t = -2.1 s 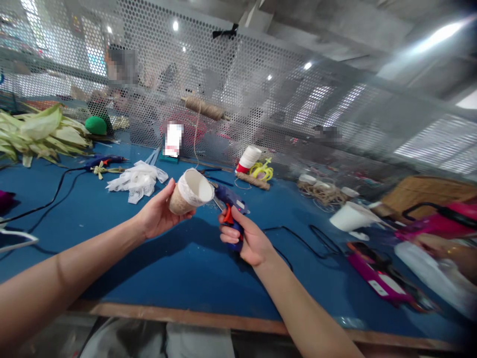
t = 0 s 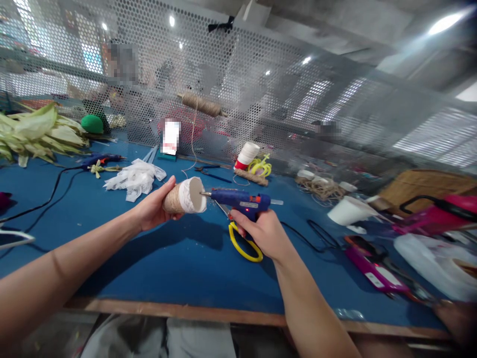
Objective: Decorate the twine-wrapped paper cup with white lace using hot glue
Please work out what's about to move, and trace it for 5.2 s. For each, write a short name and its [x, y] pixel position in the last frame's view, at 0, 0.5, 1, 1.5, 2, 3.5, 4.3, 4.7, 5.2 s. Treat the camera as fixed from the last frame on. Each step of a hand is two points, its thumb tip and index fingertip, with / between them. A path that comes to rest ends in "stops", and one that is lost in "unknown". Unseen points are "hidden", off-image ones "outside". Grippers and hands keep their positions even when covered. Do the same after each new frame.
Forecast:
twine-wrapped paper cup with white lace: [186, 198] [191, 189] [191, 189] [190, 190] [191, 192] [189, 190] [188, 188] [188, 187] [185, 185]
left hand: [177, 177]/[189, 192] [177, 180]/[191, 188] [178, 180]/[190, 184] [179, 183]/[188, 183] [180, 184]/[188, 185] [184, 194]/[187, 184] [182, 191]/[185, 181] [182, 191]/[185, 180] [179, 189]/[181, 177]
right hand: [232, 211]/[233, 220] [235, 202]/[229, 210] [230, 203]/[224, 213] [235, 205]/[232, 214] [234, 206]/[237, 219] [234, 212]/[234, 220] stops

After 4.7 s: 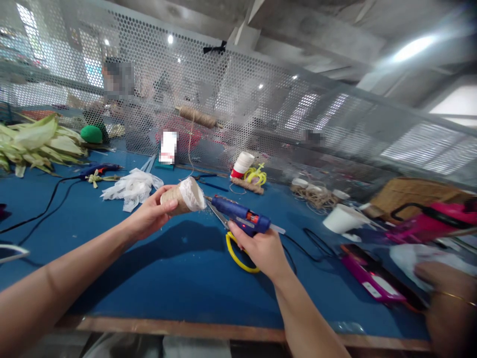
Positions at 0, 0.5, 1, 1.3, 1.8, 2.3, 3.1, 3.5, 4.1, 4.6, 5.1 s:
twine-wrapped paper cup with white lace: [184, 197] [182, 195] [183, 195] [189, 199] [190, 200] [188, 203] [190, 199] [186, 200] [189, 206] [189, 203] [189, 201]
blue hot glue gun: [241, 215] [241, 215] [251, 208] [237, 206] [236, 208] [240, 209] [238, 206] [237, 212] [242, 208] stops
left hand: [178, 201]/[181, 190] [176, 199]/[178, 187] [175, 198]/[181, 187] [175, 200]/[189, 189] [176, 200]/[188, 192] [181, 204]/[186, 195] [177, 205]/[186, 192] [179, 205]/[183, 192] [181, 210]/[186, 196] [182, 216]/[187, 190] [182, 214]/[183, 193]
right hand: [229, 224]/[231, 232] [229, 224]/[230, 231] [241, 216]/[233, 220] [239, 212]/[232, 217] [231, 214]/[225, 223] [230, 217]/[234, 231] [234, 215]/[229, 224] [227, 220]/[233, 237] [233, 218]/[235, 229] [238, 212]/[233, 223] [231, 215]/[228, 225]

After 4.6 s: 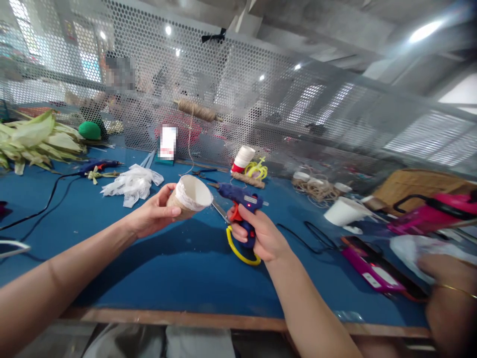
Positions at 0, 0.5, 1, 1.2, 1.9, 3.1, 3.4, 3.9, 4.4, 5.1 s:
twine-wrapped paper cup with white lace: [189, 197] [189, 195] [188, 198] [188, 197] [188, 196] [191, 212] stops
left hand: [182, 210]/[187, 185] [182, 209]/[183, 188] [182, 209]/[181, 190] [181, 208]/[182, 188] [186, 214]/[188, 187] [181, 220]/[196, 204] [178, 218]/[196, 204] [176, 220]/[198, 207] [177, 209]/[196, 201] [179, 212]/[196, 199]
right hand: [239, 205]/[234, 216] [231, 209]/[229, 218] [234, 211]/[236, 223] [233, 213]/[234, 223] [229, 208]/[225, 217] [235, 213]/[237, 222] [234, 217]/[237, 225] [243, 212]/[238, 218] [239, 214]/[239, 221] [235, 220]/[240, 227]

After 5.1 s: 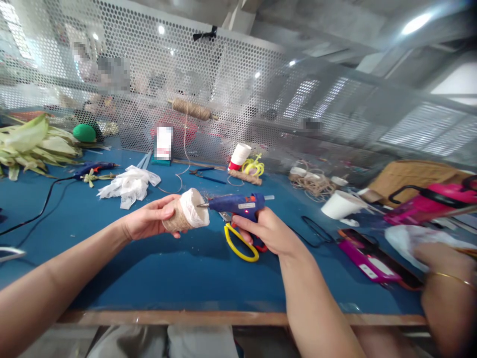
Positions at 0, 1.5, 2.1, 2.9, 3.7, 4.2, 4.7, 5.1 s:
twine-wrapped paper cup with white lace: [186, 212] [182, 195] [181, 194] [178, 190] [185, 196] [185, 197] [184, 200] [186, 201]
left hand: [174, 211]/[192, 198] [183, 213]/[180, 189] [182, 211]/[178, 186] [179, 206]/[174, 181] [183, 216]/[186, 188] [183, 215]/[185, 187] [183, 217]/[181, 194] [180, 220]/[184, 193]
right hand: [231, 217]/[236, 224] [227, 215]/[227, 212] [227, 215]/[228, 213] [226, 217]/[227, 219] [226, 209]/[224, 215] [225, 207]/[222, 216] [224, 214]/[230, 228] [225, 211]/[226, 217]

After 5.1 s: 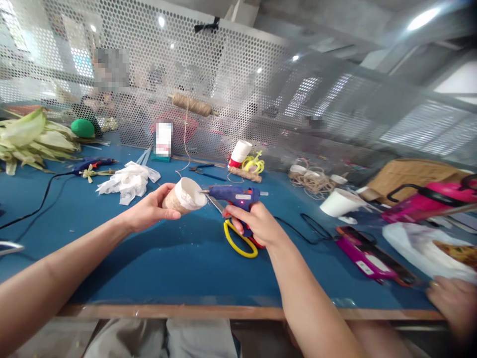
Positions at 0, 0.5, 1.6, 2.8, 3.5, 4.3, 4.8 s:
right hand: [225, 207]/[226, 213] [228, 207]/[227, 217] [224, 204]/[221, 216] [221, 210]/[227, 225] [224, 210]/[228, 217] [222, 209]/[224, 210] [223, 209]/[225, 212]

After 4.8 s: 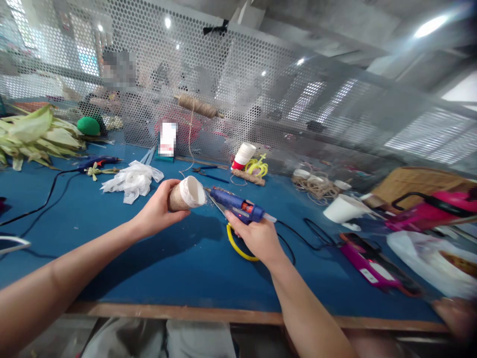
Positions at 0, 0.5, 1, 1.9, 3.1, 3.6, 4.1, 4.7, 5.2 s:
blue hot glue gun: [238, 205] [237, 206] [239, 207] [241, 198] [244, 202] [232, 201] [236, 200] [245, 197] [227, 201]
left hand: [188, 211]/[183, 185] [187, 206]/[179, 182] [185, 204]/[177, 180] [191, 214]/[192, 189] [189, 217]/[186, 192] [193, 218]/[186, 189] [193, 216]/[185, 188] [192, 218]/[185, 189] [196, 220]/[188, 189]
right hand: [227, 212]/[229, 215] [226, 212]/[227, 213] [226, 214]/[227, 218] [235, 205]/[231, 211] [231, 211]/[234, 220] [227, 206]/[222, 218] [225, 206]/[220, 218] [236, 204]/[231, 208] [226, 206]/[220, 209]

